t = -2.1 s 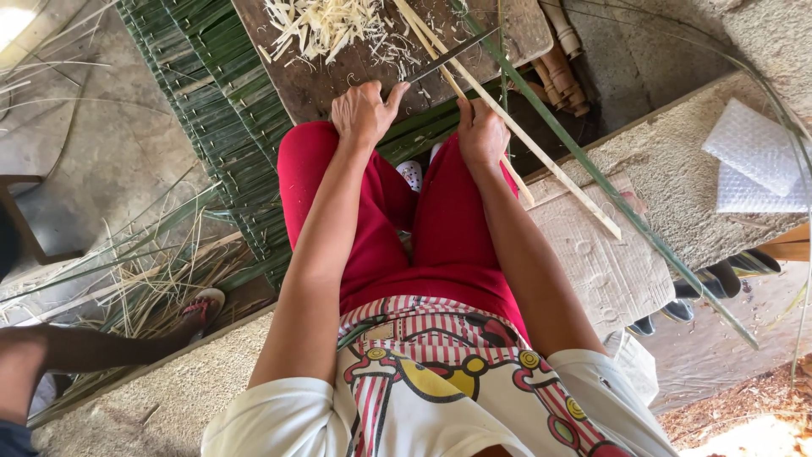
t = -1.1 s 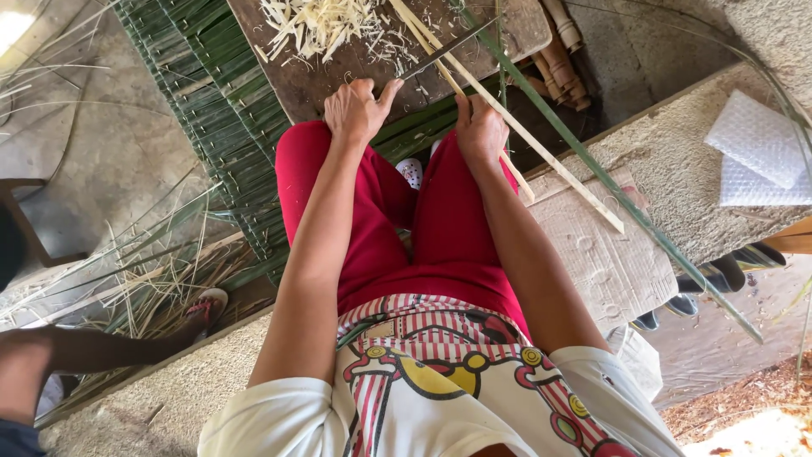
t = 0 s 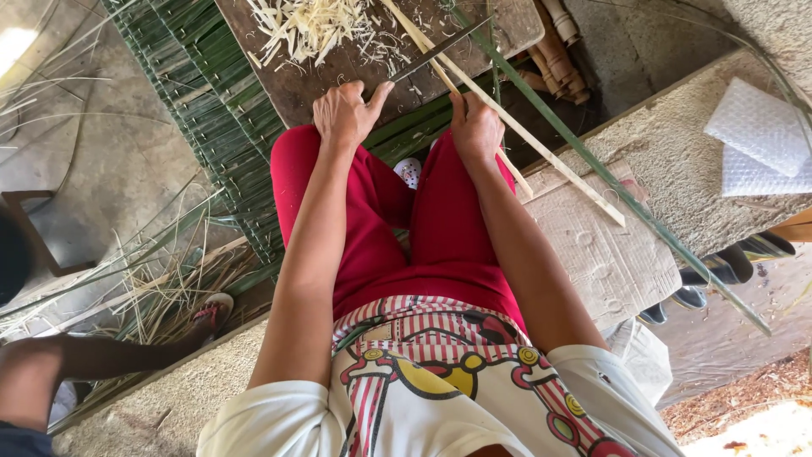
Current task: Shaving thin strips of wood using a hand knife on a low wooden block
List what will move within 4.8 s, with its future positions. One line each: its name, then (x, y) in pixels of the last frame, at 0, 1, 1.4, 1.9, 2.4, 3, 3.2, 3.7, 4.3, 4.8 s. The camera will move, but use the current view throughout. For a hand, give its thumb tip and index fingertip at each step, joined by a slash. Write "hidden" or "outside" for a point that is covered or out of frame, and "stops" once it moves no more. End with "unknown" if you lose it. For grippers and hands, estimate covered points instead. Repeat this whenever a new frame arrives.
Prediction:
long metal knife: (430, 55) (439, 67) (440, 64) (434, 52) (441, 62) (436, 61) (436, 60) (374, 22) (390, 29) (386, 25)
left hand: (390, 81)/(355, 110) (397, 87)/(364, 112) (401, 84)/(371, 111) (394, 80)/(364, 107) (402, 85)/(371, 111) (396, 85)/(364, 113) (394, 86)/(362, 115) (354, 49)/(340, 85) (369, 60)/(347, 94) (367, 57)/(350, 92)
right hand: (455, 94)/(459, 108) (456, 94)/(462, 109) (454, 95)/(460, 108) (454, 94)/(461, 109) (454, 93)/(462, 110) (454, 94)/(463, 112) (453, 96)/(462, 111) (451, 99)/(459, 115) (461, 106)/(463, 101) (460, 111)/(451, 115)

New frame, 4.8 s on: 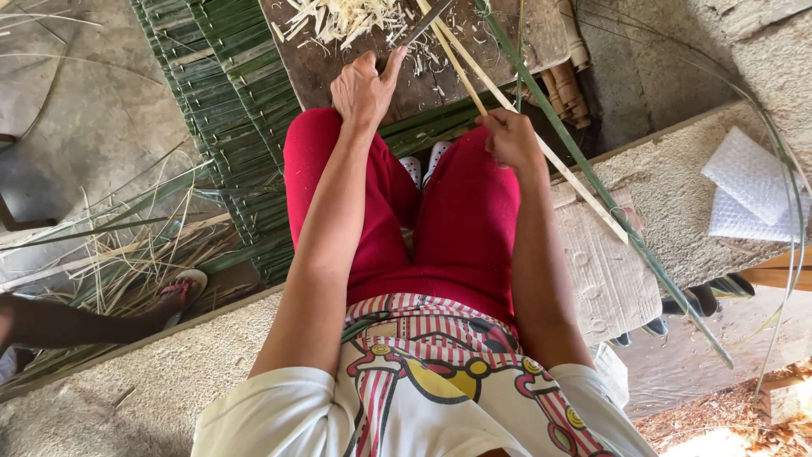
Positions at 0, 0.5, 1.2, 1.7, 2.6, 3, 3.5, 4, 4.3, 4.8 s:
long metal knife: (426, 20) (446, 32) (456, 61) (448, 62) (452, 56) (447, 47) (456, 61) (454, 59) (455, 57) (437, 36)
short pale wood strip: (472, 93) (464, 91) (461, 79) (460, 79) (463, 83) (463, 85) (464, 88) (463, 87) stops
left hand: (402, 49)/(377, 82) (412, 57)/(379, 83) (413, 77)/(380, 96) (407, 78)/(371, 99) (412, 78)/(374, 106) (407, 72)/(373, 98) (418, 80)/(381, 105) (419, 78)/(385, 104) (419, 78)/(386, 100) (402, 67)/(373, 92)
right hand: (485, 119)/(475, 121) (472, 113)/(464, 121) (472, 103)/(464, 113) (470, 100)/(466, 114) (473, 100)/(479, 116) (474, 103)/(479, 119) (474, 102)/(478, 120) stops

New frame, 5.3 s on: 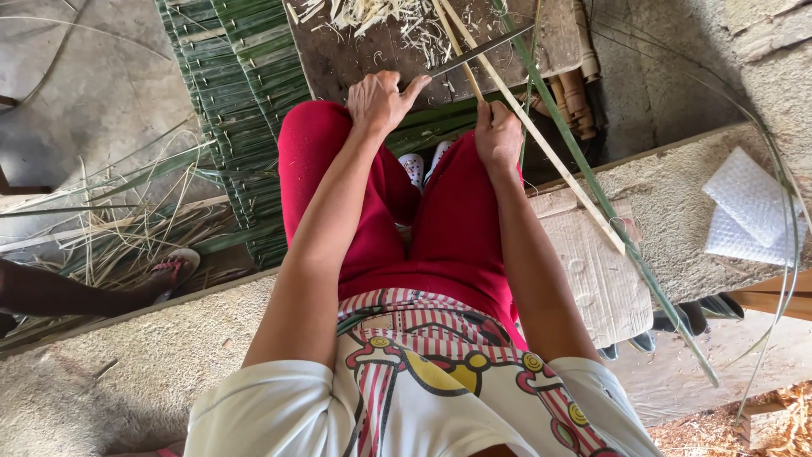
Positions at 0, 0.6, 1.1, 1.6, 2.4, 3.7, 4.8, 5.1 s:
long metal knife: (467, 56) (468, 54) (465, 50) (462, 49) (447, 35) (415, 18) (365, 11) (463, 51)
left hand: (429, 75)/(391, 97) (430, 71)/(394, 94) (425, 71)/(385, 95) (423, 70)/(386, 94) (411, 61)/(382, 85) (392, 47)/(368, 75) (360, 27)/(352, 66) (425, 84)/(396, 109)

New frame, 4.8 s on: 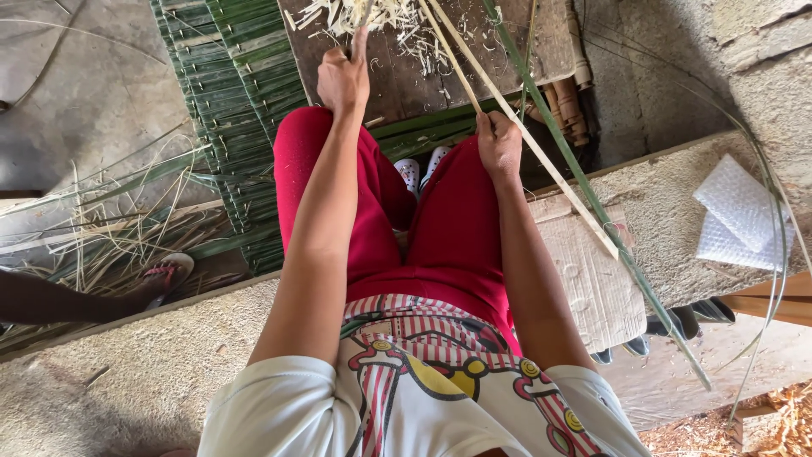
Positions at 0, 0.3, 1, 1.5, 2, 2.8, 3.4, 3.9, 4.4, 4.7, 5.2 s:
long metal knife: (367, 14) (463, 56) (439, 55) (452, 46) (452, 54) (444, 59) (445, 59) (456, 64) stops
left hand: (362, 30)/(353, 68) (425, 88)/(396, 111) (422, 89)/(409, 106) (421, 89)/(404, 104) (419, 89)/(396, 110) (414, 88)/(393, 109) (414, 89)/(394, 113) (420, 94)/(395, 116) stops
right hand: (483, 115)/(480, 134) (482, 116)/(478, 132) (490, 119)/(483, 119) (495, 110)/(494, 113) (488, 106)/(488, 122) (483, 112)/(485, 126) (480, 106)/(488, 119) stops

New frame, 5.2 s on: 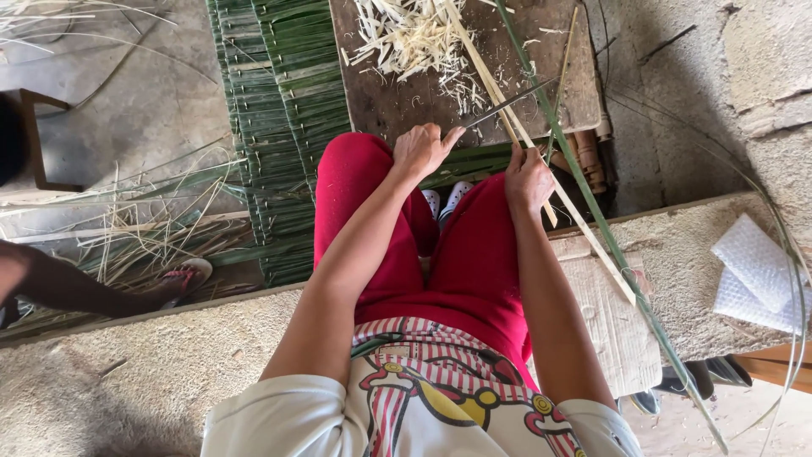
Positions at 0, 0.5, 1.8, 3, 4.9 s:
long metal knife: (500, 107) (500, 108) (501, 97) (501, 86) (577, 137)
left hand: (460, 128)/(435, 149) (459, 128)/(436, 149) (461, 120)/(428, 143) (462, 111)/(436, 130) unknown
right hand: (514, 145)/(522, 155) (515, 145)/(522, 156) (521, 143)/(524, 162) (520, 148)/(521, 165) (509, 147)/(514, 132)

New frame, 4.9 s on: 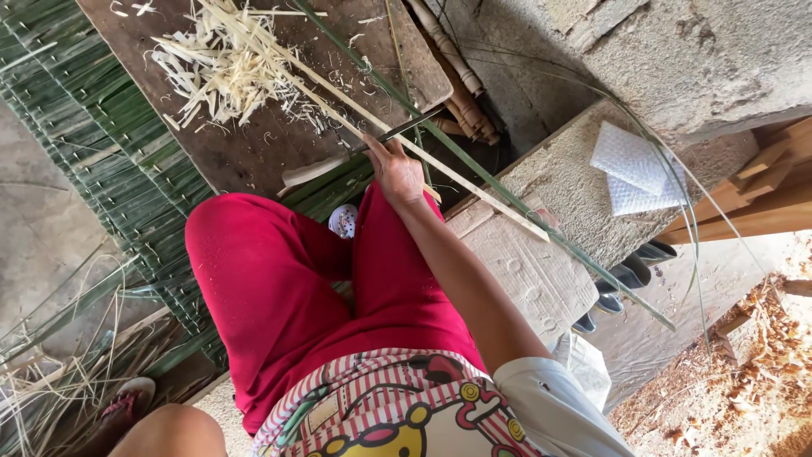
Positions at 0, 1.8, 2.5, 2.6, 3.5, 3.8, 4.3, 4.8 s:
long metal knife: (381, 137) (381, 137) (350, 137) (340, 133) (344, 108) (341, 94) (343, 114) (337, 105)
short pale wood strip: (348, 126) (339, 126) (343, 130) (347, 130) (352, 143) (360, 144) stops
right hand: (365, 150)/(362, 135) (357, 148)/(358, 133) (362, 149)/(374, 115) (367, 150)/(383, 112) (378, 165)/(378, 171) (381, 163)/(388, 170) (378, 155)/(386, 165) (377, 153)/(386, 164)

